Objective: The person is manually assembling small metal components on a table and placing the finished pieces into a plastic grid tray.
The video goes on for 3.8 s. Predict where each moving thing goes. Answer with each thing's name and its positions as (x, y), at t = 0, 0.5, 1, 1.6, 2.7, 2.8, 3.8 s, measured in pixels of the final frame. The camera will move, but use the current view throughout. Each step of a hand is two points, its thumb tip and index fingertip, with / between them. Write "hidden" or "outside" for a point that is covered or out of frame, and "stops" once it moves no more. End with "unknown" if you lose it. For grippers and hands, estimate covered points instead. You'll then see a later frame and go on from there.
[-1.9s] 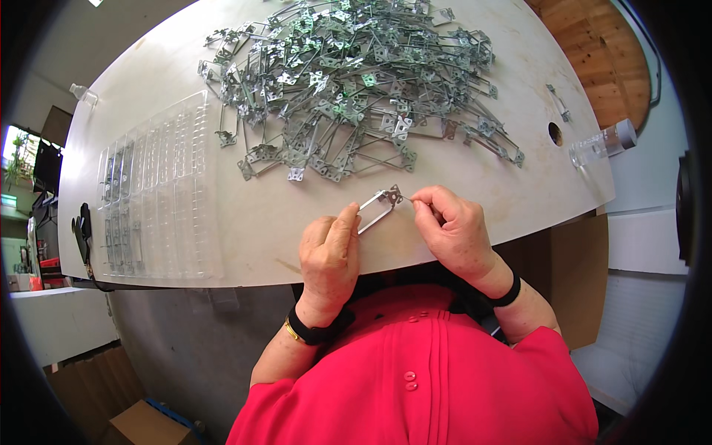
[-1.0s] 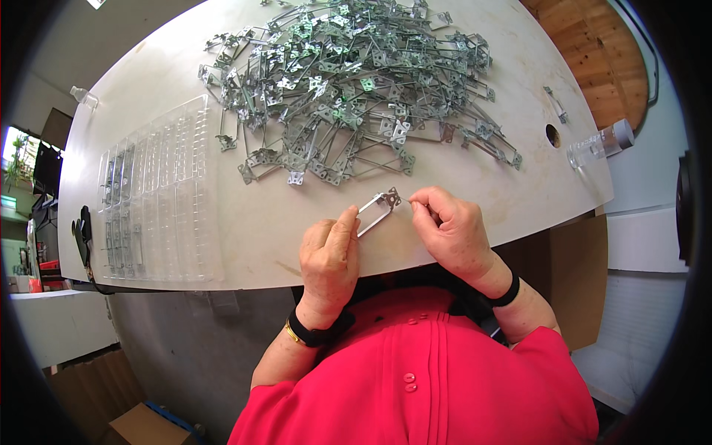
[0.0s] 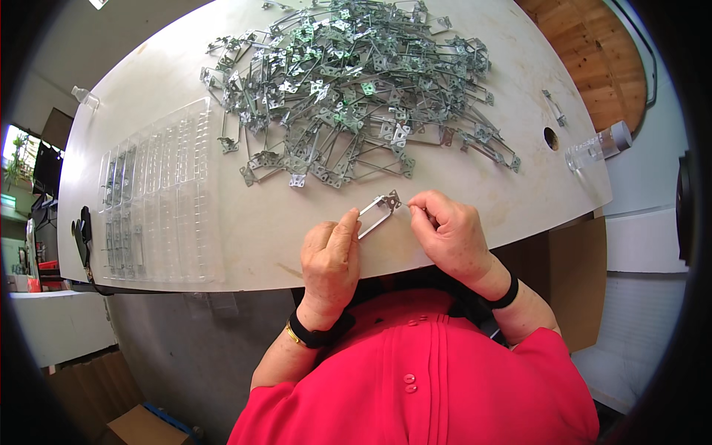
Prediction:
metal hinge with long wire loop: (369, 216) (366, 215) (358, 220) stops
clear bottle with gray cap: (599, 147) (599, 147) (599, 147) (599, 147) (578, 100) (576, 98) (559, 71)
left hand: (355, 229)/(355, 210) (353, 224)/(352, 201) (394, 223)/(396, 195) (390, 225)/(396, 209) stops
right hand: (415, 207)/(414, 204) (411, 203)/(410, 200) (403, 209)/(403, 207) (533, 169)/(533, 172) (559, 101)/(568, 103) (555, 98)/(565, 100) (521, 119)/(521, 113)

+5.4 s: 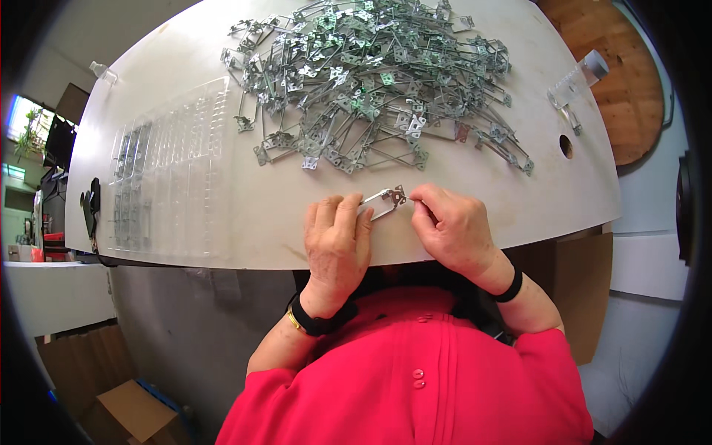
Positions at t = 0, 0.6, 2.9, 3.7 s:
left hand: (361, 210)/(357, 193) (379, 225)/(380, 193) stops

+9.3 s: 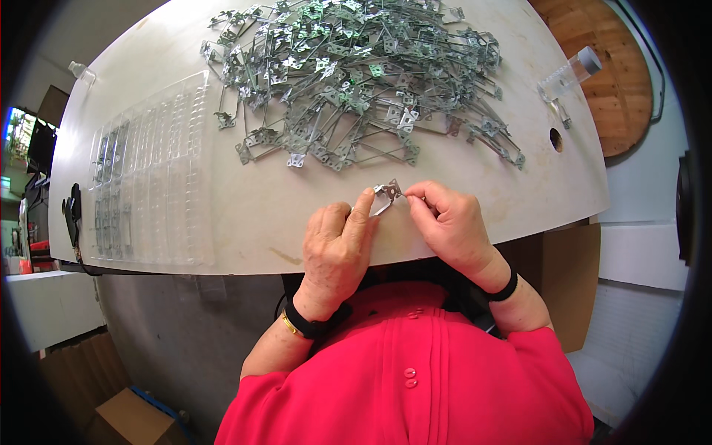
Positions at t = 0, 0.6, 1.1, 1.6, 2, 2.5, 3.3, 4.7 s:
metal hinge with long wire loop: (369, 207) (364, 204) (365, 205) (366, 205) (366, 204) (366, 204) (365, 203) (350, 190)
thin metal pin tool: (403, 195) (400, 200) (407, 202) (404, 201) (405, 201) (404, 201) (454, 186) (463, 181)
left hand: (367, 221)/(372, 189) (363, 221)/(367, 190) (364, 220)/(367, 190) (364, 221)/(368, 189) (364, 221)/(368, 190) (363, 221)/(367, 189) (353, 210)/(352, 175) (325, 215)/(313, 217)
right hand: (414, 201)/(410, 197) (410, 204)/(407, 201) (418, 208)/(414, 204) (414, 208)/(411, 201) (413, 206)/(412, 203) (413, 207)/(412, 203) (462, 192)/(457, 190) (473, 187)/(465, 184)

